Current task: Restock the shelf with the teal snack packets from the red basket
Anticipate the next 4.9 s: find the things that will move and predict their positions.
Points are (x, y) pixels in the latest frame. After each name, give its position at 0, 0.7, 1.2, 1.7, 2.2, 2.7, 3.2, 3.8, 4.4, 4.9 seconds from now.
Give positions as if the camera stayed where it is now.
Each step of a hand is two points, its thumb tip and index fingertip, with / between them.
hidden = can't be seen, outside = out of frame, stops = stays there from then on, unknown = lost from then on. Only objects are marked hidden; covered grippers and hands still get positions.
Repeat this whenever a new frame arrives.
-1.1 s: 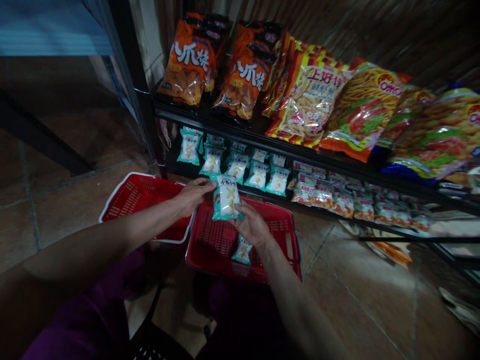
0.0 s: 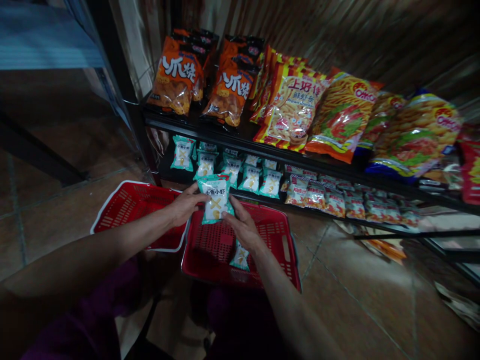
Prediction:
teal snack packet: (215, 198) (213, 197) (214, 200) (212, 201) (213, 203) (221, 214) (214, 205) (195, 170) (181, 155) (180, 157)
left hand: (213, 198)/(212, 187) (208, 190)/(208, 187) (206, 192)/(207, 190) (206, 193)/(208, 192) (213, 199)/(214, 190) (220, 210)/(221, 199) (215, 207)/(212, 194) (191, 175)/(185, 163) (178, 161)/(171, 149) (179, 167)/(171, 154)
right hand: (223, 214)/(226, 194) (222, 211)/(223, 199) (223, 211)/(223, 199) (222, 215)/(223, 197) (229, 206)/(223, 204) (232, 204)/(229, 200) unknown

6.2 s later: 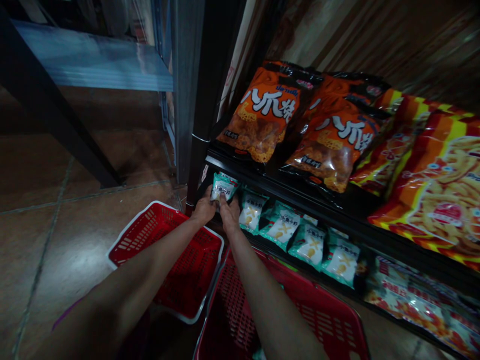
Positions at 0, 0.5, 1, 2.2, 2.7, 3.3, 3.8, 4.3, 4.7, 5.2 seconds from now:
left hand: (218, 203)/(213, 185) (217, 203)/(211, 185) (217, 205)/(212, 187) (215, 206)/(213, 195) (215, 207)/(210, 189) (215, 209)/(210, 191) (219, 218)/(215, 197) (240, 234)/(242, 215) (240, 227)/(246, 209) (240, 226)/(245, 207)
right hand: (223, 193)/(229, 188) (222, 200)/(230, 196) (223, 203)/(229, 198) (222, 213)/(228, 199) (220, 215)/(229, 201) (218, 213)/(230, 201) (244, 223)/(253, 206) (252, 228)/(261, 216) (250, 224)/(258, 211) (250, 223)/(257, 209)

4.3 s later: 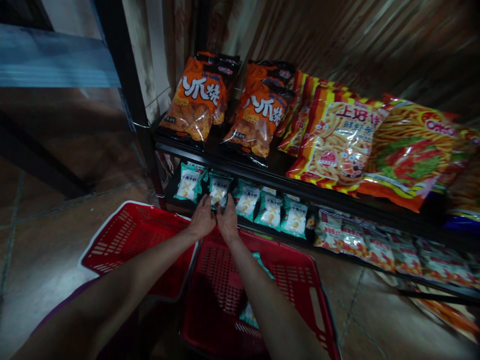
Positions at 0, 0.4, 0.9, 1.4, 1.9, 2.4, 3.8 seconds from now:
left hand: (210, 213)/(211, 197) (210, 208)/(214, 190) (210, 207)/(213, 190) (208, 208)/(213, 191) (209, 209)/(213, 189) (208, 210)/(212, 188) (233, 280)/(239, 275)

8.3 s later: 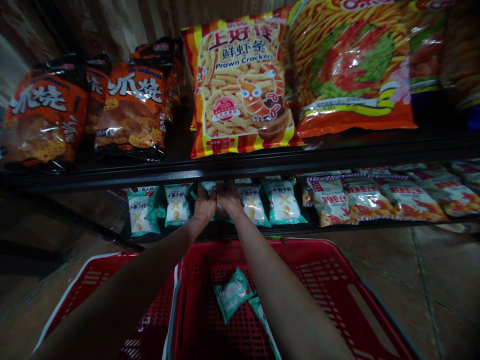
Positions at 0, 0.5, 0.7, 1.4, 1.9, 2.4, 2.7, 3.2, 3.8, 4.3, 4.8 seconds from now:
teal snack packet: (178, 205) (178, 205) (178, 205) (178, 205) (178, 205) (178, 205) (176, 201) (177, 201) (179, 200) (182, 199) (179, 195)
left hand: (214, 188)/(207, 180) (210, 187)/(203, 179) (211, 186)/(203, 179) (210, 193)/(202, 184) (212, 203)/(204, 191) (212, 210)/(202, 194) (188, 214)/(184, 195) (181, 208)/(174, 192) (182, 202)/(173, 187) (183, 200)/(172, 186) (182, 205)/(171, 189)

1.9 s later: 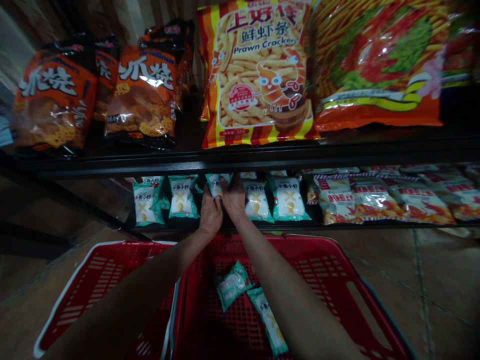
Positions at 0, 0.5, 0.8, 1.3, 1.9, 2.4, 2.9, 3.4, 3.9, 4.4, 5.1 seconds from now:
teal snack packet: (182, 198) (182, 198) (181, 193) stops
teal snack packet: (233, 285) (233, 285) (233, 285) (233, 285) (233, 285) (233, 285) (233, 285) (233, 285) (228, 285) (228, 289) (234, 328)
left hand: (217, 197)/(209, 184) (216, 203)/(207, 187) (193, 206)/(189, 188) (185, 200)/(179, 185) (187, 194)/(178, 180) (188, 192)/(177, 178) (186, 198)/(176, 182) (206, 256)/(213, 237) (210, 310)/(220, 292) (201, 297)/(206, 283) outside
right hand: (224, 176)/(233, 170) (221, 177)/(229, 168) (199, 180)/(196, 174) (184, 184)/(181, 178) (185, 183)/(186, 174) (187, 186)/(194, 172) (187, 192)/(195, 177) (217, 252)/(212, 251) unknown

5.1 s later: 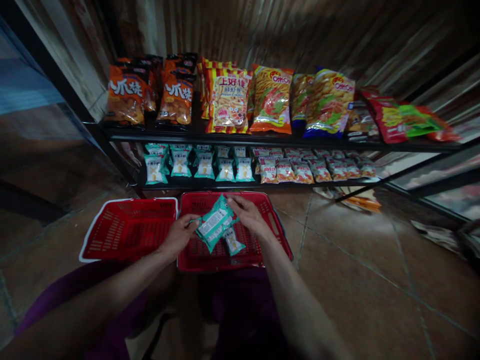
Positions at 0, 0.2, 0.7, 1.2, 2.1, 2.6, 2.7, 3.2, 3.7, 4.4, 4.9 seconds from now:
teal snack packet: (215, 223) (210, 219) (216, 217) (206, 204) (205, 210) (197, 204) (195, 203) (195, 202) (193, 200) (189, 197) (189, 201)
left hand: (204, 220)/(203, 219) (199, 215)/(197, 216) (204, 213)/(200, 215) (197, 208)/(192, 209) (201, 199)/(201, 199) (191, 191)/(191, 192) (189, 190)/(188, 191) (192, 195)/(190, 192) (191, 196)/(186, 191) (187, 192)/(180, 190) (182, 189)/(181, 190)
right hand: (227, 199)/(223, 201) (221, 200)/(218, 201) (231, 188)/(230, 193) (221, 191)/(219, 191) (210, 190)/(209, 190) (209, 193)/(206, 193) (206, 198)/(204, 195) (199, 207)/(198, 200) (198, 207)/(197, 197) (194, 211)/(198, 210) (193, 215)/(196, 215)

